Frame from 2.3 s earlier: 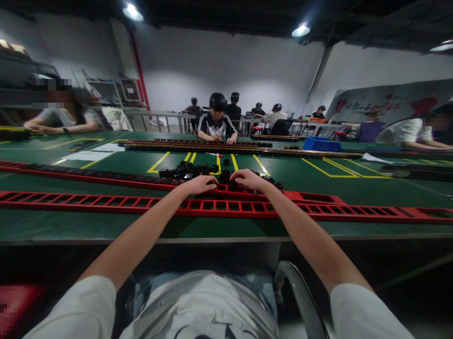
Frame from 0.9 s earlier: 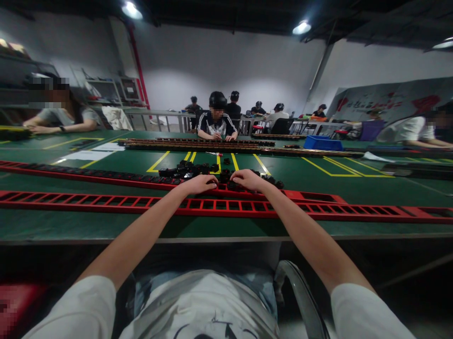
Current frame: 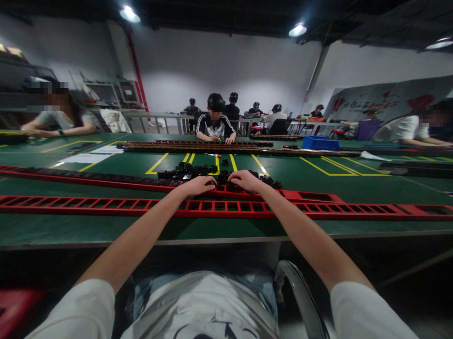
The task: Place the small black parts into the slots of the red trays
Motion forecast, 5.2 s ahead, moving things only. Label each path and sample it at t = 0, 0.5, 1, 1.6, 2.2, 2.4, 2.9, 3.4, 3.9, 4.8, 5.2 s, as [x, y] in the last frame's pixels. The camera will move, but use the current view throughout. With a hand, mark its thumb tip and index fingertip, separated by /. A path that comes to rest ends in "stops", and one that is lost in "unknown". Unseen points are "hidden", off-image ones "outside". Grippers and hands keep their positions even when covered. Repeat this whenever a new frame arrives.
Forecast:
small black plastic part: hidden hidden hidden [237, 175] [236, 177] [235, 177] [231, 181] [229, 182] [230, 180] [229, 181] [228, 182]
left hand: [215, 187]/[217, 186] [215, 187]/[217, 186] [215, 187]/[217, 186] [215, 187]/[217, 186] [215, 187]/[217, 186] [215, 187]/[217, 186] [215, 187]/[217, 185] [215, 187]/[217, 186] [215, 187]/[217, 185] [215, 187]/[217, 185] [222, 194]/[226, 190]
right hand: [231, 180]/[227, 183] [232, 181]/[228, 183] [230, 187]/[229, 189] [241, 175]/[236, 175] [239, 181]/[238, 180] [238, 180]/[236, 178] [235, 178]/[229, 178] [234, 181]/[227, 180] [234, 179]/[229, 178] [231, 184]/[229, 181] [229, 185]/[226, 181]

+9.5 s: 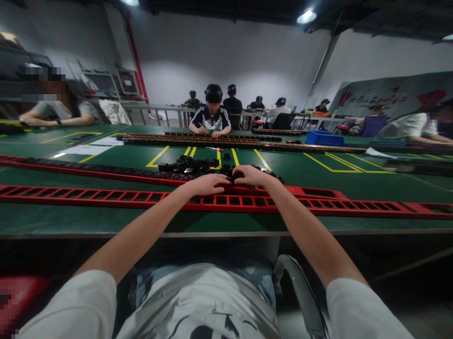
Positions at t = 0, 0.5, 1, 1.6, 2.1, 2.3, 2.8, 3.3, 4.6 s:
right hand: [235, 182]/[232, 177] [236, 182]/[232, 175] [236, 179]/[230, 170] [237, 182]/[232, 177] [239, 184]/[232, 180] [239, 184]/[231, 181] [237, 185]/[230, 181] [237, 185]/[229, 182] [236, 173]/[232, 166]

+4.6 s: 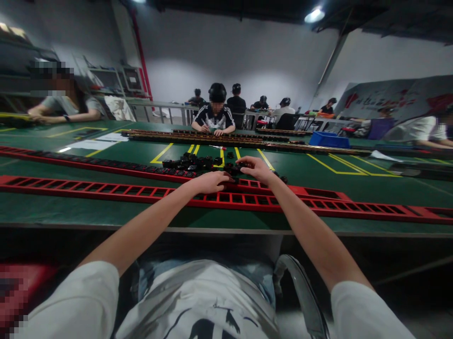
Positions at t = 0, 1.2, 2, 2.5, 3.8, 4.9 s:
small black plastic part: [239, 167] [230, 174] stops
left hand: [224, 186]/[234, 183] [224, 177]/[227, 171] [227, 182]/[226, 176] [227, 180]/[223, 175] [223, 180]/[224, 176] [224, 181]/[226, 179]
right hand: [240, 171]/[235, 165] [235, 179]/[232, 173] [235, 173]/[232, 171] [235, 185]/[234, 180] [235, 181]/[236, 177] [234, 177]/[235, 174]

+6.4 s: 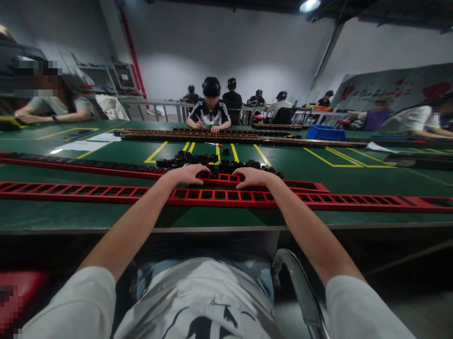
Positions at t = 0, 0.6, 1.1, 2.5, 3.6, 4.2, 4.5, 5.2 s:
small black plastic part: hidden hidden [245, 166] [247, 169] [243, 168] [236, 171] [235, 171] [232, 172]
left hand: [203, 182]/[210, 172] [215, 176]/[220, 175] [213, 174]/[217, 173] [216, 177]/[221, 174] stops
right hand: [237, 188]/[231, 178] [234, 182]/[232, 177] [249, 162]/[244, 164] [250, 169]/[247, 170] [246, 170]/[242, 166] [240, 172]/[232, 169] [236, 174]/[234, 170] [236, 174]/[230, 171]

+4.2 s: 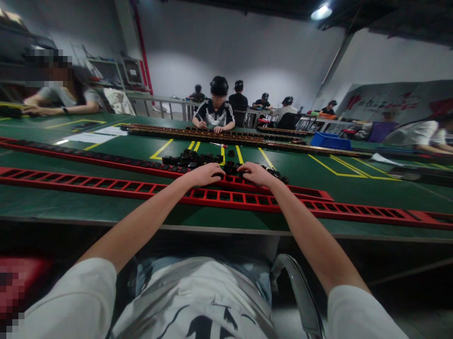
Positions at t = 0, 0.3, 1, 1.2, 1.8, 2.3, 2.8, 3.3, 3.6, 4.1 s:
small black plastic part: [241, 173] [240, 173] [237, 174] [237, 174] [230, 177] [236, 176] [230, 177] [235, 176] [230, 176] [234, 178]
right hand: [244, 175]/[237, 172] [240, 177]/[238, 172] [241, 177]/[235, 173] [241, 175]/[236, 173] [234, 177]/[230, 175] [241, 176]/[236, 175] [235, 178]/[230, 176] [238, 174]/[233, 172] [233, 176]/[228, 173] [240, 178]/[234, 178]

